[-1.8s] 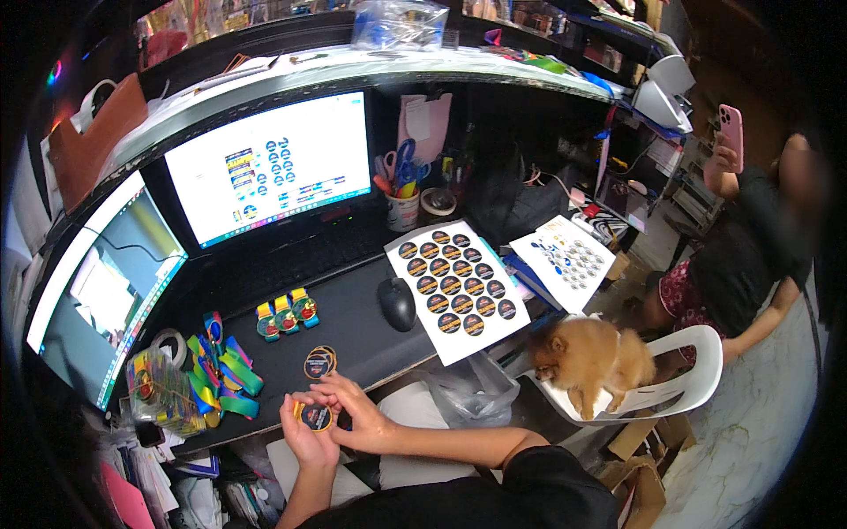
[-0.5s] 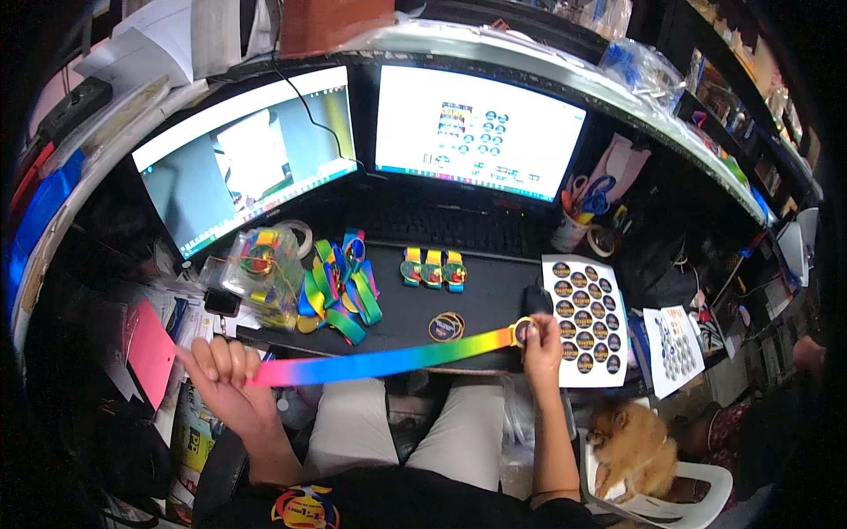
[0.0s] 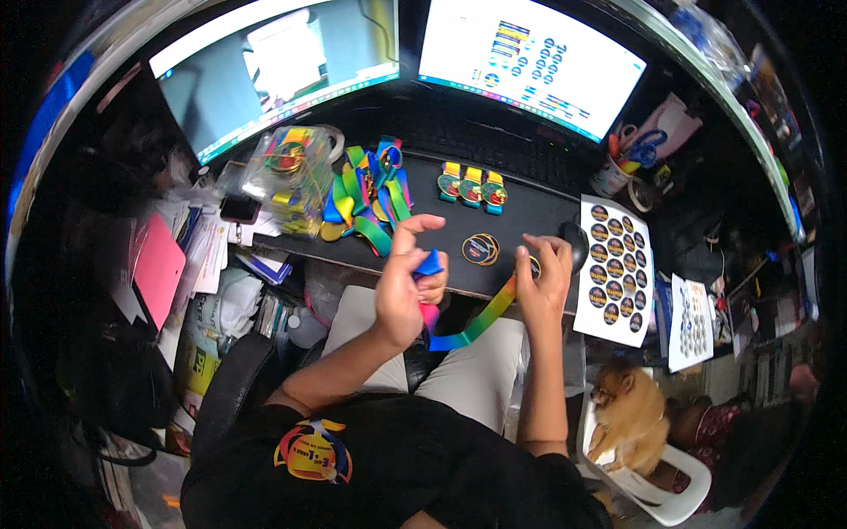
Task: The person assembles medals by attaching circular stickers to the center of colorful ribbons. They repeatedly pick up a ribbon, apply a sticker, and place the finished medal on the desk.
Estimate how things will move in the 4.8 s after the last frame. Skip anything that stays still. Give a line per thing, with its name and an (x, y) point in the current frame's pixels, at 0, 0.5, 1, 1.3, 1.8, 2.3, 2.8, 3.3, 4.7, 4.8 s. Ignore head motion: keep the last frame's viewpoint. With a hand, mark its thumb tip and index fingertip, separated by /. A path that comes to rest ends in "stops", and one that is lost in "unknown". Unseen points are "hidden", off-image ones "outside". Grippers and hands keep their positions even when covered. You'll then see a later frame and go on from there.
gold medal with rainbow ribbon: (529, 268) (536, 271) (531, 270) (533, 268) (536, 269) (531, 268) (528, 269) (515, 276) (508, 274) (507, 270)
left hand: (413, 246)/(436, 221) (454, 299)/(449, 278) (465, 364)/(463, 372) (457, 375)/(458, 362) (485, 315)/(508, 309) (506, 261)/(502, 304) (496, 246)/(507, 302) (512, 265)/(520, 259) (516, 261)/(520, 253) (515, 257)/(519, 252)
right hand: (524, 256)/(528, 243) (468, 308)/(461, 302) (507, 291)/(517, 291) (506, 288)/(518, 288) (508, 289)/(530, 282) (509, 286)/(536, 262) (513, 284)/(524, 264) (497, 307)/(510, 275) (514, 274)/(510, 268) (513, 272)/(510, 266)

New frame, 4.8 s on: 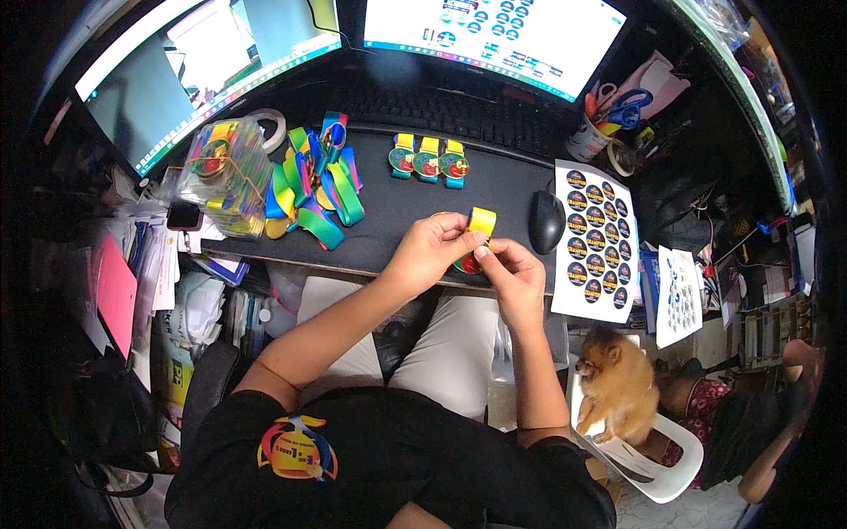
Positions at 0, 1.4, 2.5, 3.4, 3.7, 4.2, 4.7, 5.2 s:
gold medal with rainbow ribbon: (470, 257) (477, 168) stops
gold medal with rainbow ribbon: hidden hidden hidden (392, 318) (414, 396) (401, 263) (427, 259) (433, 263)
round black sticker: (437, 230) (437, 230) (437, 230) (436, 230) (436, 230) (436, 227) (434, 250) (443, 254)
left hand: (480, 238)/(485, 231) (474, 188)/(474, 146) (379, 194)/(370, 186) (411, 324)/(434, 314) (418, 402)/(445, 389) (391, 242)/(412, 250) (428, 264)/(439, 247) (438, 272)/(446, 253)
right hand: (479, 254)/(475, 247) (483, 170)/(483, 158) (368, 143)/(376, 125) (449, 149)/(411, 117) (447, 228)/(454, 211) (444, 225)/(446, 208) (439, 259)/(447, 232) (446, 267)/(456, 238)

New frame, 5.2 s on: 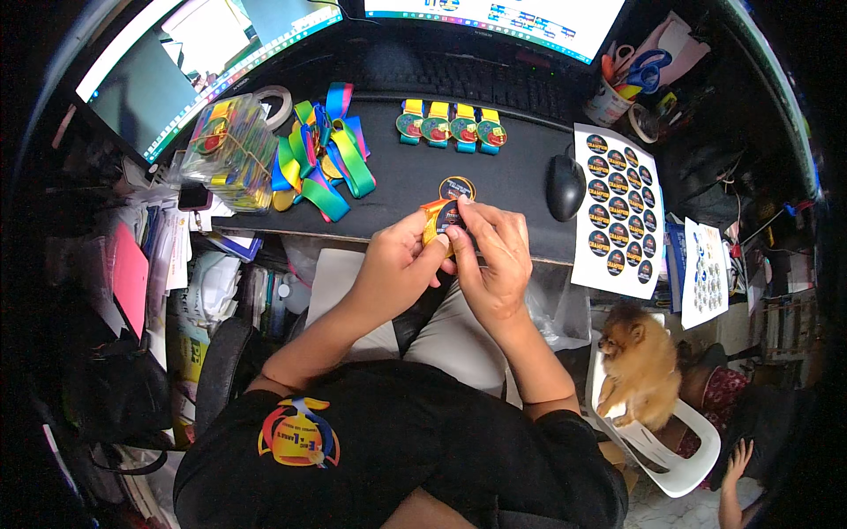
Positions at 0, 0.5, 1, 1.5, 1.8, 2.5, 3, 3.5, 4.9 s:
round black sticker: (450, 218) (448, 218) (447, 225) (447, 233) stops
right hand: (455, 232)/(464, 201) (453, 236)/(461, 206) (457, 243)/(470, 233) (460, 239)/(476, 219) (466, 241)/(465, 232) (470, 243)/(467, 230) (470, 243)/(466, 230) (465, 242)/(461, 227) (457, 225)/(460, 217)

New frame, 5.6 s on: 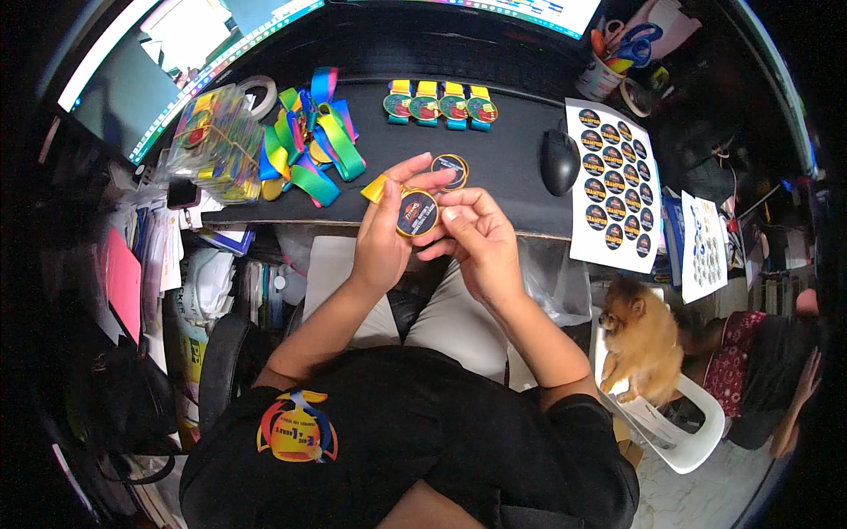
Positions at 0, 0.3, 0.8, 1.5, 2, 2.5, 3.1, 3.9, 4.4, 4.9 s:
gold medal with rainbow ribbon: (417, 213) (448, 243) (462, 247) (459, 246) (453, 241) (459, 234) (436, 250) (505, 198) stops
round black sticker: (417, 213) (449, 243) (462, 247) (459, 246) (453, 241) (459, 234) (436, 250) (505, 198) stops
left hand: (383, 178)/(426, 159) (442, 241)/(466, 202) (437, 209)/(480, 207) (435, 198)/(482, 210) (437, 192)/(482, 211) (443, 183)/(483, 204) (354, 191)/(406, 215) (167, 244)/(209, 225) (356, 184)/(390, 191) (375, 188)/(409, 198)
right hand: (444, 212)/(444, 202) (454, 240)/(453, 235) (555, 259)/(571, 255) (459, 243)/(479, 209) (469, 246)/(478, 215) (447, 255)/(477, 208) (440, 264)/(448, 250) (525, 190)/(525, 174) (386, 225)/(396, 189) (412, 214)/(410, 200)

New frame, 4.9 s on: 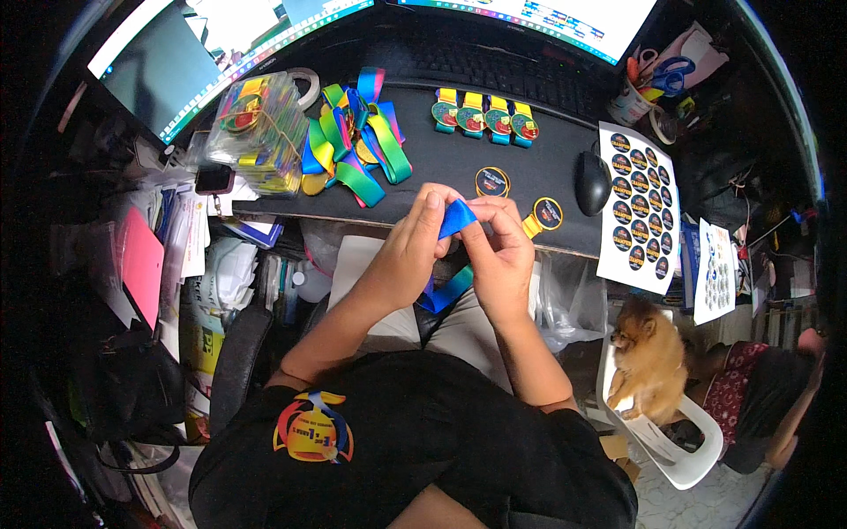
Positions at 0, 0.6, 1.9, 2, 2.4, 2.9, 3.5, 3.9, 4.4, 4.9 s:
gold medal with rainbow ribbon: (548, 213) (553, 213) (553, 210) (554, 211) (561, 212) (557, 213) (557, 211) (542, 219) (531, 208) (531, 206)
left hand: (432, 195)/(459, 207) (479, 250)/(475, 207) (457, 324)/(447, 324) (460, 322)/(452, 314) (502, 330)/(523, 272) (518, 214)/(506, 252) (509, 197)/(511, 246) (508, 173)/(523, 236) (522, 188)/(530, 169) (529, 191)/(537, 167)
right hand: (460, 223)/(460, 209) (521, 251)/(501, 239) (519, 233)/(534, 234) (518, 234)/(534, 235) (519, 234)/(540, 229) (522, 225)/(547, 211) (518, 223)/(555, 194) (524, 223)/(532, 215) (533, 210)/(550, 209) (525, 203)/(521, 198)

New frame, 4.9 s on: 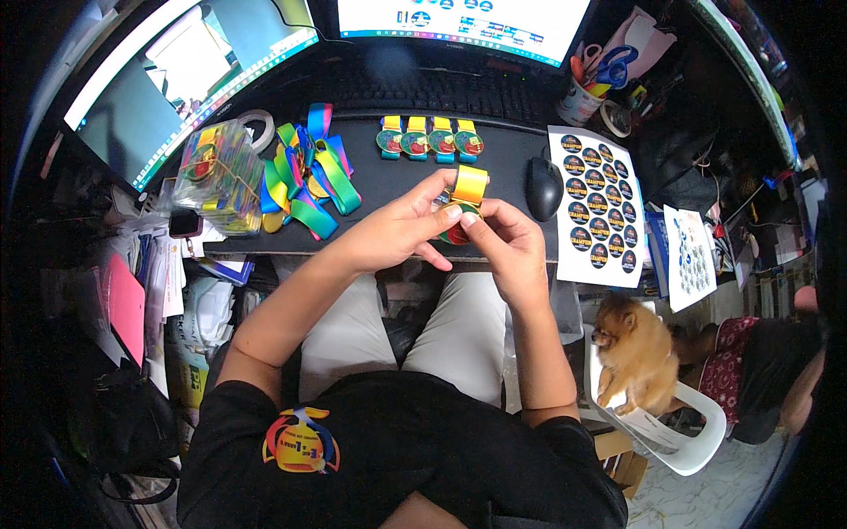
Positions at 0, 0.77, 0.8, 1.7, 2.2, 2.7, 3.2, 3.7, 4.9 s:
gold medal with rainbow ribbon: (458, 222) (469, 206) (472, 201) (494, 148) (491, 146) (492, 147) (484, 149) stops
left hand: (465, 207)/(476, 181) (477, 175)/(480, 174) (479, 171)/(481, 170) (474, 155)/(468, 120) (480, 167)/(469, 120) unknown
right hand: (466, 219)/(462, 214) (476, 197)/(485, 182) (480, 192)/(485, 180) (492, 142)/(496, 146) (492, 138)/(497, 145) (493, 139)/(498, 145) (447, 114)/(459, 113) (308, 143)/(313, 126) (448, 203)/(462, 184)

